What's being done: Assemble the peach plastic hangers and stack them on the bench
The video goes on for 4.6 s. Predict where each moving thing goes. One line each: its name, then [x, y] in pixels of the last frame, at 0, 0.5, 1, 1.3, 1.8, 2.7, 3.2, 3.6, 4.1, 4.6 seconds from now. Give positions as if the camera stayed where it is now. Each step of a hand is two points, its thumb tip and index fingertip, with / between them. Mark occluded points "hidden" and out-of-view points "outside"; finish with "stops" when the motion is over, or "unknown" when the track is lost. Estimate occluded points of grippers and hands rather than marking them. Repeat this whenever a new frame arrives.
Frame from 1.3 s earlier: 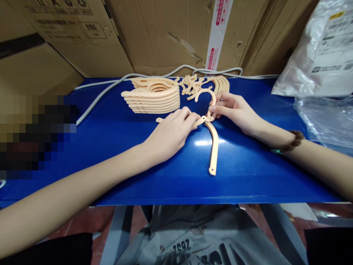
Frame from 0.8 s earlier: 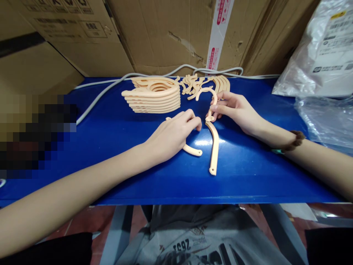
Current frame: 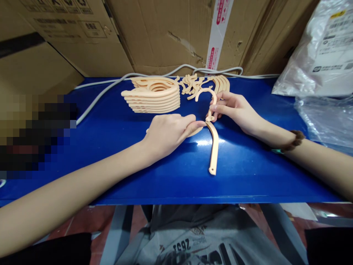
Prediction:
peach plastic hanger hook: [213, 97] [213, 97] [213, 97] [212, 97] [210, 104] [220, 92] [221, 93] [222, 91] [218, 95] [221, 96]
peach plastic hanger arm: [179, 135] [178, 133] [178, 133] [181, 131] [183, 130] [183, 127] [183, 124] [182, 123] [180, 122] [177, 122]
left hand: [204, 121]/[187, 130] [199, 123]/[188, 133] [196, 129]/[192, 130] [198, 129]/[196, 128] [202, 132]/[196, 132] [202, 127]/[199, 123] [200, 123]/[201, 117] [199, 124]/[200, 118] [201, 126]/[200, 123] [200, 126]/[198, 122]
right hand: [206, 109]/[212, 106] [206, 110]/[211, 107] [206, 110]/[212, 107] [205, 112]/[211, 108] [206, 118]/[209, 114] [211, 107]/[217, 101] [210, 110]/[216, 104] [212, 108]/[218, 102] [211, 112]/[211, 101] [209, 115]/[217, 106]

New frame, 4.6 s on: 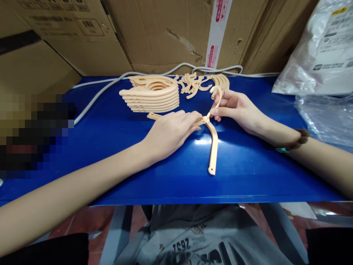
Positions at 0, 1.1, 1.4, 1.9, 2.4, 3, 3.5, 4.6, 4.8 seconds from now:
peach plastic hanger hook: [220, 95] [223, 97] [223, 98] [211, 120] [223, 99] [222, 99] [222, 98] [219, 97] [219, 98]
peach plastic hanger arm: [176, 121] [175, 124] [177, 125] [162, 106] [180, 125] stops
peach plastic hanger arm: [214, 146] [214, 146] [214, 146] [196, 151] [193, 152] stops
left hand: [199, 125]/[198, 121] [199, 128]/[197, 123] [200, 129]/[197, 123] [185, 104]/[183, 106] [197, 122]/[193, 123] [197, 121]/[196, 119] [197, 120]/[197, 120] [196, 122]/[199, 121] [196, 123]/[199, 121]
right hand: [209, 114]/[217, 105] [210, 114]/[206, 91] [211, 112]/[205, 94] [205, 125]/[200, 121] [214, 104]/[211, 88] [211, 104]/[210, 89] [212, 104]/[208, 90] [210, 109]/[205, 95] [209, 111]/[204, 98]

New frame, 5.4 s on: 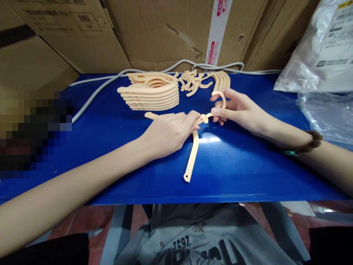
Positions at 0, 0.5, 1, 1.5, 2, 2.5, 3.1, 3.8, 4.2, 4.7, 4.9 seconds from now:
peach plastic hanger hook: [223, 99] [228, 98] [227, 104] [225, 102] [208, 87] [207, 92] [199, 92] [198, 97] [196, 102] [198, 102] [200, 102]
peach plastic hanger arm: [175, 124] [173, 123] [176, 124] [170, 123] [176, 128] [178, 135] [174, 133] [174, 135] stops
peach plastic hanger arm: [194, 151] [194, 151] [194, 151] [194, 151] [193, 152] [218, 137] [215, 123] [217, 130] stops
left hand: [196, 124]/[195, 122] [197, 125]/[192, 124] [198, 129]/[194, 127] [198, 126]/[199, 120] [201, 121]/[196, 120] [202, 123]/[196, 124] [196, 116]/[194, 118] stops
right hand: [211, 112]/[211, 101] [213, 113]/[211, 101] [213, 117]/[210, 106] [208, 120]/[202, 99] [194, 160]/[190, 146] [206, 132]/[206, 129] [215, 123]/[205, 122] [201, 133]/[209, 131] stops

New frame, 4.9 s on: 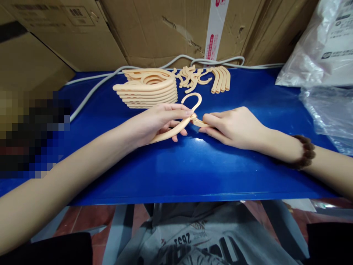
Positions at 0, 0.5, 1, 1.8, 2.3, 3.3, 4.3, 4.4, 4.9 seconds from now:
left hand: [194, 115]/[195, 117] [194, 115]/[195, 116] [197, 117]/[195, 120] [199, 117]/[193, 120] [196, 115]/[193, 119] [197, 118]/[199, 121] [196, 122]/[199, 124] stops

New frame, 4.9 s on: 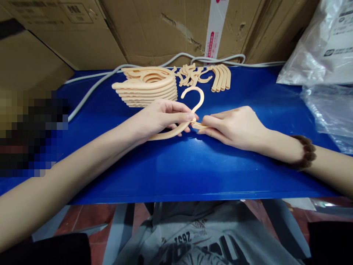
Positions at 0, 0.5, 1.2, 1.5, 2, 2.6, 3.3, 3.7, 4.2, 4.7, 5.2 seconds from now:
peach plastic hanger hook: [201, 93] [200, 92] [197, 93] [203, 97] [203, 92] [203, 90] [203, 88] [202, 87] [201, 87] [191, 88] [195, 84]
left hand: [197, 118]/[197, 122] [199, 118]/[196, 122] [198, 117]/[199, 119] [197, 121]/[200, 121] [198, 121]/[199, 122] [201, 118]/[198, 123] [201, 116]/[197, 121] [207, 121]/[196, 124] [208, 120]/[195, 124] [205, 114]/[198, 119] [201, 109]/[201, 120]
right hand: [200, 129]/[207, 128] [200, 129]/[208, 129] [202, 126]/[209, 126] [201, 127]/[209, 125] [200, 128]/[207, 126] [201, 127]/[210, 126] [202, 124]/[210, 126] [201, 125]/[210, 126] [200, 125]/[211, 126] [200, 121]/[212, 124] [200, 119]/[211, 124]

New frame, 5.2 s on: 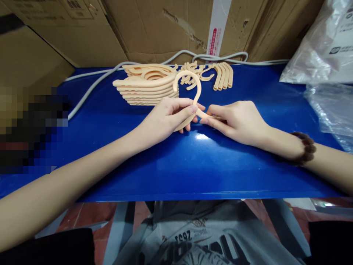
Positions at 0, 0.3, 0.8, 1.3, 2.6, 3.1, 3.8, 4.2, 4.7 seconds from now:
peach plastic hanger hook: [197, 82] [197, 83] [197, 85] [202, 89] [211, 89] [210, 87] [211, 88] [208, 78] [205, 76]
peach plastic hanger arm: [220, 121] [220, 121] [219, 122] [220, 123] [231, 118] [233, 117] [235, 116] [230, 121] [221, 123]
left hand: [204, 107]/[203, 118] [203, 109]/[205, 118] [200, 112]/[204, 119] [201, 118]/[199, 127] [202, 119]/[200, 124] [203, 116]/[200, 124] [201, 112]/[205, 119] [202, 103]/[204, 112] [202, 105]/[205, 109]
right hand: [202, 118]/[213, 123] [202, 120]/[213, 123] [202, 121]/[214, 125] [204, 128]/[214, 126] [203, 125]/[213, 122] [206, 123]/[214, 122] [209, 118]/[215, 121] [201, 126]/[215, 121] [204, 127]/[212, 121]

